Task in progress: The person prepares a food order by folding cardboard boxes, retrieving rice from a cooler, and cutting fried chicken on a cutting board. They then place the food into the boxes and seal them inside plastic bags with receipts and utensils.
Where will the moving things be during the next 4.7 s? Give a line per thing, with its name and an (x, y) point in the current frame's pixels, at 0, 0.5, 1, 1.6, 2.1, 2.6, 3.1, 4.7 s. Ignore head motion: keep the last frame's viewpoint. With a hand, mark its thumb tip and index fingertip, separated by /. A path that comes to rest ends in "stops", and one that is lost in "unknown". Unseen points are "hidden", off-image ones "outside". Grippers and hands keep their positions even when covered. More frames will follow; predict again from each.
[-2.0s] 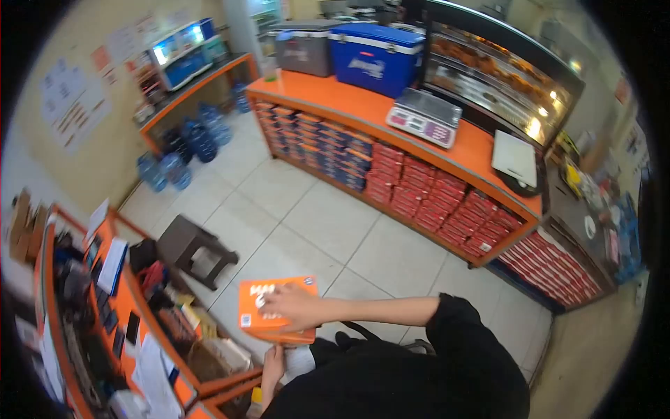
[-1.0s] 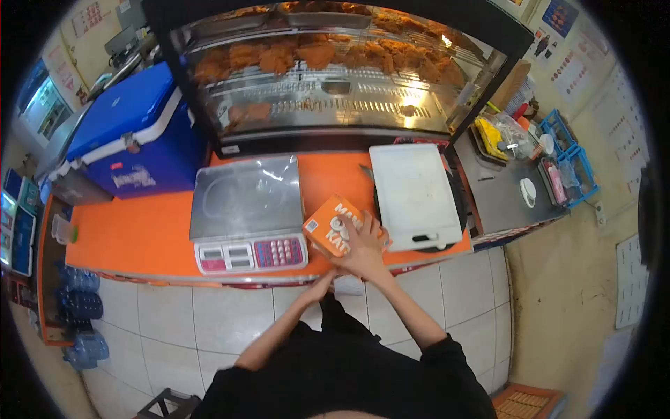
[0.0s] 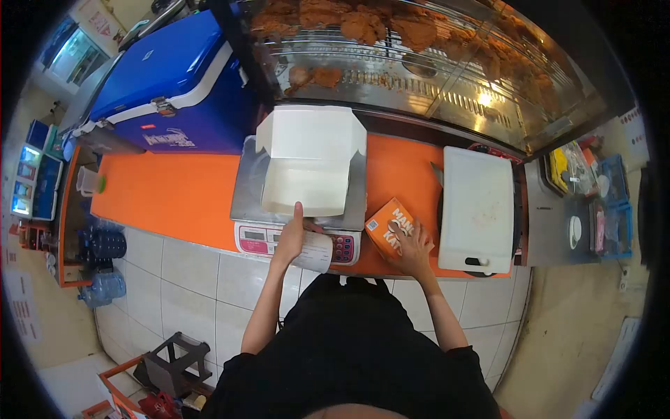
orange and navy cardboard food box with white inside: (309, 168) (310, 163) (310, 163) (284, 170) (194, 169) (189, 179) stops
orange and navy cardboard food box with white inside: (398, 230) (407, 242) (415, 251) (400, 235) stops
white paper receipt: (314, 251) (318, 267) (323, 285) (165, 334) (103, 280) (72, 176) (79, 112) hidden
blue cooler lid: (157, 65) (157, 65) (157, 65) (157, 65) (157, 65) (157, 65) (158, 65) (163, 4)
left hand: (301, 207)/(317, 229) (366, 236)/(358, 213) (321, 295)/(315, 262) (145, 341)/(147, 336) (108, 254)/(95, 266) (83, 159)/(72, 165) (87, 111)/(84, 99) unknown
right hand: (389, 250)/(398, 219) (443, 271)/(446, 230) (434, 213)/(431, 198) (271, 172)/(281, 149) (173, 215)/(167, 208) (125, 165)/(132, 160) (100, 128)/(106, 126) (106, 87)/(108, 81)

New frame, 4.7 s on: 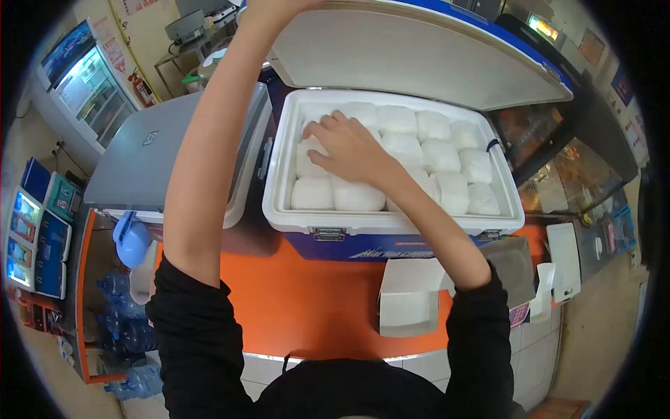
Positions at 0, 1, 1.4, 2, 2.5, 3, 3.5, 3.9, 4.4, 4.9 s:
white paper receipt: hidden hidden hidden outside outside outside (318, 137) (325, 141) (332, 148) (320, 145)
blue cooler lid: (414, 52) (413, 48) (413, 47) (417, 48) (401, 61) (411, 63) (418, 154) (429, 164) (419, 160) (419, 160)
wrapped white rice ball: (313, 158) (306, 175) (303, 181) (299, 166) (547, 279) (527, 272) (522, 275) stops
wrapped white rice ball: hidden hidden hidden (310, 193) (527, 283) (499, 288) stops

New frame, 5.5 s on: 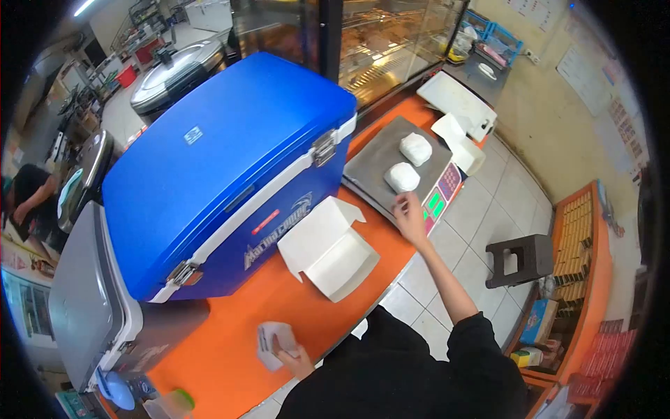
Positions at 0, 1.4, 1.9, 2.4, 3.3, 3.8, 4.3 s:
orange and navy cardboard food box with white inside: (328, 248) (331, 250) (302, 279) (470, 133) (479, 77) stops
orange and navy cardboard food box with white inside: (459, 144) (453, 139) (449, 145) (506, 112) (484, 69) (480, 64) (480, 64)
white paper receipt: (275, 344) (308, 273) hidden hidden (479, 83) (491, 74) (503, 58)
wrapped white rice ball: (416, 149) (462, 153) (455, 163) (514, 127) (487, 76) stops
wrapped white rice ball: (402, 177) (338, 271) (320, 293) (482, 148) (486, 84) (487, 79) hidden
left hand: (298, 342)/(271, 334) (342, 276)/(321, 256) (315, 309)/(300, 311) (481, 149)/(469, 153) (483, 84)/(480, 85) (493, 75)/(490, 76) (506, 62)/(503, 59)
right hand: (395, 205)/(398, 197) (456, 159)/(454, 148) (477, 147)/(475, 145) (526, 117)/(522, 119) (499, 78)/(497, 79) (494, 49)/(495, 49) (499, 41)/(499, 41)

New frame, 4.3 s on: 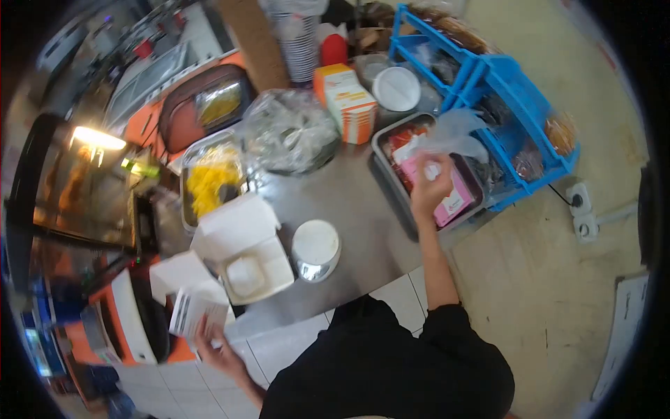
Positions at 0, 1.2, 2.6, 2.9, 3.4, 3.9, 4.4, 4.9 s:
white paper receipt: (197, 314) (149, 418) (98, 317) (97, 325) (83, 321) (86, 328) (85, 331) (82, 337)
white cutting board: (131, 319) (131, 319) (123, 337) (117, 361) (114, 357) (113, 356) (118, 354) (116, 344)
digital scale with steel top: (100, 330) (100, 330) (100, 330) (100, 330) (100, 330) (98, 334) (94, 343) (90, 342)
left hand: (216, 325)/(203, 316) outside (104, 326)/(94, 313) (101, 332)/(92, 320) (84, 322)/(92, 321) (88, 335)/(95, 333) (87, 341)/(93, 340) (85, 344)/(90, 341)
right hand: (421, 159)/(426, 156) (122, 391)/(116, 385) (122, 354)/(128, 349) (116, 382)/(126, 379) (114, 376)/(119, 373) (115, 378)/(118, 374) (121, 375)/(121, 372) (113, 360)/(118, 358)

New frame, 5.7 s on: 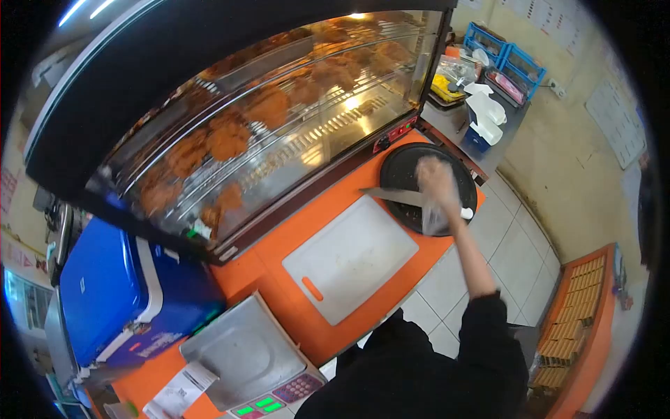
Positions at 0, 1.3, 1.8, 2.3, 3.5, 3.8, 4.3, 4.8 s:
white paper receipt: (180, 392) (341, 184) (366, 104) (360, 110) (312, 228) (281, 187) (334, 185) (341, 182)
large knife with white handle: (414, 199) (414, 199) (414, 199) (414, 199) (410, 205) (384, 240) (382, 260) (393, 247)
fried chicken cutlet: hidden (425, 66) (410, 168) stops
sliding glass door of food warmer: (366, 84) (366, 84) (366, 84) (312, 84) (361, 109) stops
left hand: (181, 399)/(173, 401) (343, 188)/(329, 180) (369, 120)/(363, 98) (351, 119)/(350, 94) (308, 237)/(285, 238) (339, 187)/(311, 173) (355, 209)/(341, 196) (368, 192)/(354, 182)
right hand: (422, 171)/(422, 166) (433, 58)/(429, 48) (426, 65)/(422, 58) (397, 12)/(400, 15) (448, 207)/(446, 200) (415, 251)/(420, 251) (400, 268)/(409, 270) (409, 260)/(418, 261)

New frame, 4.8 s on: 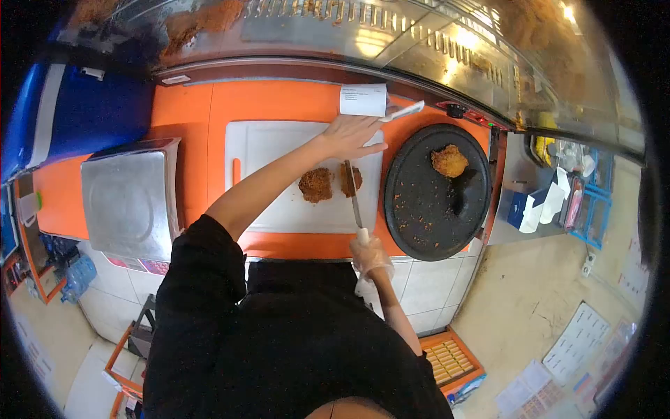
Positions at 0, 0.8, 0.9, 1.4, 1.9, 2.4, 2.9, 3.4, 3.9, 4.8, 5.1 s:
white paper receipt: (372, 102) (412, 102) (411, 100) (393, 104) (397, 109) (395, 106) (389, 105) (354, 104) (374, 100) (208, 107) (160, 196)
large knife with white handle: (355, 201) (385, 193) (384, 191) (361, 197) (355, 195) (356, 186) (356, 186) (324, 197) (322, 199) (405, 178) (417, 183)
left hand: (386, 144)/(385, 115) (415, 138)/(420, 100) (412, 135)/(415, 99) (397, 144)/(403, 111) (393, 153)/(403, 122) (394, 150)/(402, 119) (398, 150)/(407, 119) (362, 155)/(369, 119) (363, 151)/(376, 110) (216, 124)/(180, 102) (166, 197)/(145, 184)
right hand: (352, 238)/(359, 246) (374, 230)/(379, 237) (375, 227)/(381, 234) (360, 243)/(368, 247) (356, 235)/(360, 242) (358, 233)/(364, 239) (353, 227)/(355, 235) (325, 235)/(326, 242) (321, 237)/(325, 248) (427, 234)/(433, 223) (423, 229)/(435, 216)

